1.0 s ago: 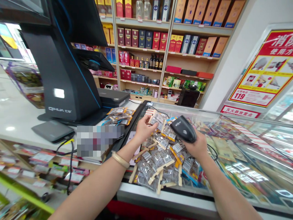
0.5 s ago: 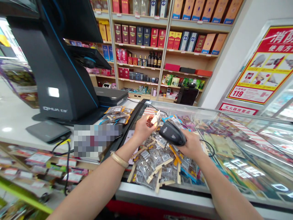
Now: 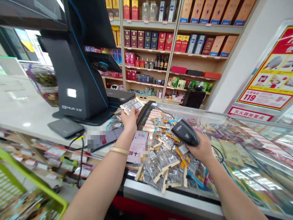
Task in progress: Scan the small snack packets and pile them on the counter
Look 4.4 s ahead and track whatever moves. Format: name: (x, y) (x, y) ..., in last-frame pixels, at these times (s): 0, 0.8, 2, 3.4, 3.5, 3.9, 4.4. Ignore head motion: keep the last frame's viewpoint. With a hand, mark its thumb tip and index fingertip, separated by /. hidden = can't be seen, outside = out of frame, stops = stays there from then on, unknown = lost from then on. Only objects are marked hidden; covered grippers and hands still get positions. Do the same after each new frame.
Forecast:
black barcode scanner: (185, 133) (186, 131) (181, 132) (184, 132) (184, 132) (178, 136) (182, 134)
cream-edged snack packet: (131, 106) (106, 117) (106, 117) hidden hidden hidden hidden
cream-edged snack packet: hidden (166, 136) (160, 113) (106, 116) stops
orange-edged snack packet: hidden hidden hidden (155, 119) (156, 117) (161, 117) (147, 108)
left hand: (134, 108)/(132, 108) (168, 138)/(165, 136) (162, 123)/(159, 117) (151, 127)/(150, 119) (153, 125)/(152, 115) (158, 125)/(160, 111) (149, 114)/(142, 104)
right hand: (186, 140)/(185, 134) (187, 140)/(186, 131) (183, 141)/(181, 134) (186, 141)/(185, 138) (186, 141)/(184, 136) (180, 143)/(179, 137) (183, 141)/(182, 135)

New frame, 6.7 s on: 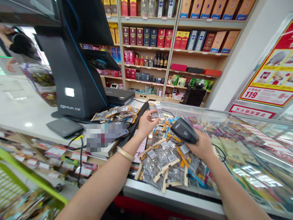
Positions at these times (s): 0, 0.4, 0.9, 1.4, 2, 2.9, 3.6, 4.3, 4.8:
cream-edged snack packet: (156, 110) (122, 109) (115, 110) stops
orange-edged snack packet: hidden hidden hidden (168, 133) (166, 120) (133, 111) hidden hidden hidden
cream-edged snack packet: hidden hidden hidden hidden hidden hidden hidden (165, 136) (160, 121)
left hand: (159, 118)/(157, 112) (131, 108)/(122, 104) (157, 122)/(156, 121) (169, 136)/(168, 133) (167, 127)/(163, 125) (144, 110)/(146, 114) (133, 106)/(137, 112) (162, 125)/(155, 127) (153, 114)/(150, 116)

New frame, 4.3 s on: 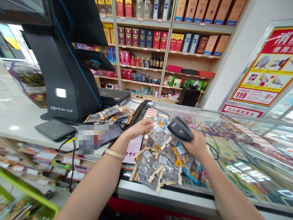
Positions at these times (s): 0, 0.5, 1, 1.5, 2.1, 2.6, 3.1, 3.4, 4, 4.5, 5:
cream-edged snack packet: (160, 136) (155, 122) (131, 104) (107, 114) (105, 117) (105, 117) (105, 117) hidden hidden hidden hidden
cream-edged snack packet: (152, 164) (152, 164) (152, 164) (152, 164) (150, 165) (153, 127) (154, 127) (127, 105) (109, 114) hidden hidden
blue-edged snack packet: hidden hidden hidden hidden hidden hidden hidden hidden hidden (159, 128) (160, 120)
left hand: (157, 126)/(151, 128) (149, 115)/(145, 117) (130, 107)/(127, 110) (121, 110)/(121, 110) (147, 161)/(153, 155) (153, 128)/(149, 128) (155, 126)/(150, 125) (127, 104)/(126, 109) (125, 106)/(125, 106) (165, 135)/(162, 132) (155, 121)/(151, 122)
right hand: (182, 137)/(180, 129) (180, 138)/(179, 133) (182, 138)/(180, 129) (181, 138)/(180, 130) (182, 138)/(180, 132) (181, 138)/(180, 132) (180, 140)/(178, 134) (180, 139)/(179, 135) (180, 139)/(180, 134) (181, 137)/(180, 131) (182, 137)/(180, 130)

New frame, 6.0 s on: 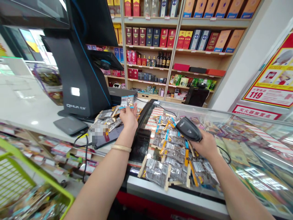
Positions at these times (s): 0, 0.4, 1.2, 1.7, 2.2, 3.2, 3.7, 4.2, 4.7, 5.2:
blue-edged snack packet: (128, 102) (120, 111) hidden hidden hidden hidden hidden hidden hidden hidden
blue-edged snack packet: (162, 133) (162, 133) (163, 119) (165, 119) (130, 105) hidden hidden hidden hidden hidden
orange-edged snack packet: hidden hidden (174, 150) (174, 150) (174, 150) (174, 150) (176, 152) (168, 121) (165, 116) (132, 105)
left hand: (130, 105)/(128, 108) (149, 111)/(147, 110) (158, 115)/(155, 117) (158, 114)/(155, 117) (131, 106)/(129, 109) (169, 152)/(168, 140) (168, 158)/(170, 145) (169, 125)/(164, 122) (165, 120)/(160, 118) (135, 105)/(133, 106)

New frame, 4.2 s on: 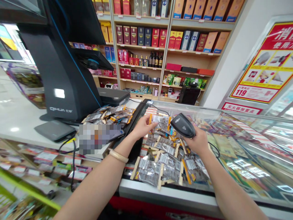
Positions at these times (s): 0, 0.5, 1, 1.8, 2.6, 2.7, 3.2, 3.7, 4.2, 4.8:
black barcode scanner: (183, 125) (180, 126) (181, 128) (180, 126) stops
orange-edged snack packet: (160, 121) (157, 116) (123, 106) hidden hidden hidden hidden hidden hidden hidden
cream-edged snack packet: (166, 146) (166, 146) (166, 146) (167, 145) (151, 114) (150, 116) (150, 116) (114, 109) (108, 108) (108, 108)
left hand: (160, 125)/(156, 122) (157, 120)/(152, 118) (127, 106)/(124, 108) (164, 151)/(167, 138) (153, 118)/(149, 116) (154, 118)/(150, 116) (157, 119)/(154, 117) (122, 108)/(120, 109) (135, 109)/(135, 112) (159, 143)/(150, 136)
right hand: (183, 134)/(184, 131) (183, 134)/(181, 130) (181, 135)/(181, 128) (181, 134)/(181, 127) (181, 136)/(179, 130) (181, 137)/(178, 130) (180, 136)/(177, 130) (181, 137)/(179, 131) stops

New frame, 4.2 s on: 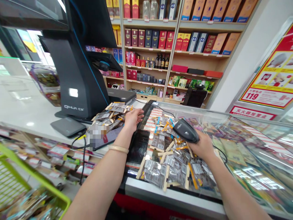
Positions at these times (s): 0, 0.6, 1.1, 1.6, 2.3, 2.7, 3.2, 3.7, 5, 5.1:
cream-edged snack packet: (159, 142) (161, 141) (158, 119) (158, 116) (119, 111) (115, 109) (115, 109) hidden hidden hidden
blue-edged snack packet: hidden hidden hidden hidden hidden hidden (161, 129) (161, 129) (124, 100) (117, 103)
left hand: (142, 110)/(142, 112) (164, 145)/(156, 136) (160, 118)/(158, 114) (161, 119)/(158, 114) (127, 111)/(129, 109) (123, 112)/(127, 109) (162, 134)/(161, 127) (155, 130)/(159, 130) (131, 109)/(125, 101) (127, 109)/(120, 101)

